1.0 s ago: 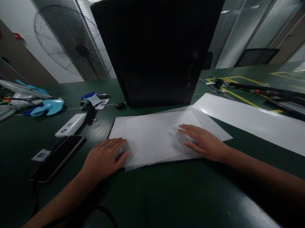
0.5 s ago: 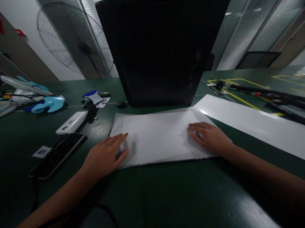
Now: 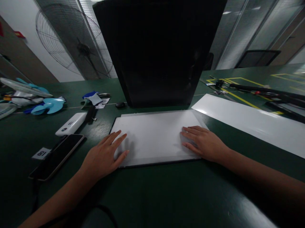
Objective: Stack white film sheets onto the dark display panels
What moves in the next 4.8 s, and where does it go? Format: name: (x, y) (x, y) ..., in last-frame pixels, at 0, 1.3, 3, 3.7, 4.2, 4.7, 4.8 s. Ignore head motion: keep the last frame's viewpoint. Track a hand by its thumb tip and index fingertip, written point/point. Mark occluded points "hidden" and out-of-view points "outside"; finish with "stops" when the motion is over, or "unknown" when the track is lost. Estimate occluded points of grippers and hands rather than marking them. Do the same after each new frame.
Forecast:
glossy white film sheet: (251, 121) (251, 121) (251, 121) (251, 121) (256, 126) stops
right hand: (184, 143)/(181, 133) (183, 150)/(178, 136) unknown

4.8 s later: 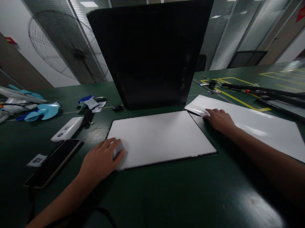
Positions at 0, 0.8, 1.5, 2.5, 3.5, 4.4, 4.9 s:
glossy white film sheet: (244, 122) (246, 120) (223, 126) (186, 134) (168, 138) (154, 138) (152, 138)
left hand: (121, 150)/(120, 142) (121, 149)/(119, 142) (121, 150)/(119, 142) (121, 150)/(119, 142) (123, 150)/(118, 139) (119, 149)/(118, 142) (117, 148)/(113, 140)
right hand: (205, 115)/(206, 110) (209, 113)/(210, 107) (202, 124)/(193, 110) (176, 169)/(162, 160) (180, 147)/(175, 136) (186, 134)/(184, 131) (183, 138)/(181, 133)

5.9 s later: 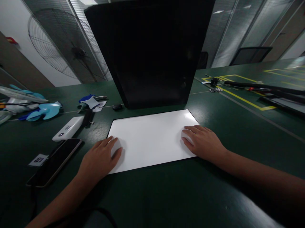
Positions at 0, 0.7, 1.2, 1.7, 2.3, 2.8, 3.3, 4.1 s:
black-framed display panel: (155, 138) (155, 138) (155, 138) (155, 138) (155, 139) (157, 136) (158, 130) (160, 129)
glossy white film sheet: (154, 138) (154, 138) (154, 137) (156, 137) (156, 136) (157, 134) (158, 127) (160, 126)
left hand: (119, 148)/(116, 139) (119, 146)/(116, 138) (119, 144)/(118, 137) (118, 144)/(117, 137) (119, 144)/(118, 137) (104, 141)/(110, 136) (110, 147)/(117, 137) (112, 151)/(117, 134)
right hand: (184, 138)/(183, 133) (184, 138)/(183, 133) (183, 138)/(183, 133) (179, 168)/(167, 147) (180, 164)/(173, 161) (189, 164)/(180, 159) (199, 146)/(190, 147) (198, 131)/(194, 131)

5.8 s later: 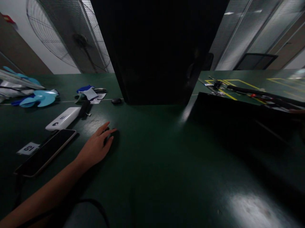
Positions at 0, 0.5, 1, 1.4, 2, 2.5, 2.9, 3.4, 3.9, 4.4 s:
black-framed display panel: hidden hidden (182, 146) (163, 140) (166, 140) stops
glossy white film sheet: hidden hidden (251, 121) (251, 121) (257, 120) (257, 121) (256, 126) (256, 129) stops
left hand: (113, 138)/(116, 130) (113, 138)/(116, 130) (100, 127)/(108, 127) (118, 144)/(122, 133) (119, 153)/(127, 138) (125, 177)/(139, 151) (126, 172)/(139, 151) stops

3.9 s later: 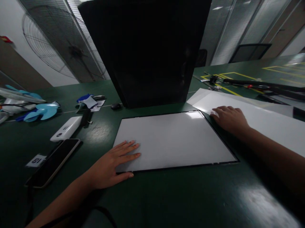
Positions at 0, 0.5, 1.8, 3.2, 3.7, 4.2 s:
black-framed display panel: (167, 139) (168, 139) (157, 137) stops
left hand: (130, 174)/(141, 155) (132, 174)/(142, 154) (131, 166)/(131, 142) (129, 166)/(130, 143) stops
right hand: (212, 114)/(214, 111) (202, 122)/(196, 117) (190, 144)/(182, 123) (213, 115)/(218, 109) (214, 114)/(217, 108) (207, 115)/(214, 110)

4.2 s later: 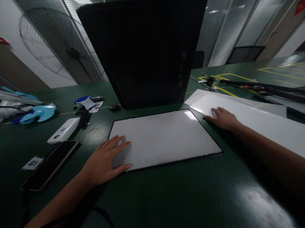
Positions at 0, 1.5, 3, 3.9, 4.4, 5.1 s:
glossy white film sheet: (251, 121) (236, 136) (169, 153) (154, 148) (153, 143) (155, 139)
left hand: (127, 166)/(128, 144) (127, 163)/(128, 144) (125, 161)/(127, 140) (120, 152)/(119, 138) (125, 158)/(124, 144) (122, 154)/(120, 141)
right hand: (204, 115)/(211, 111) (180, 147)/(181, 131) (182, 188)/(167, 162) (188, 168)/(172, 144) (185, 156)/(172, 138) (187, 145)/(178, 129)

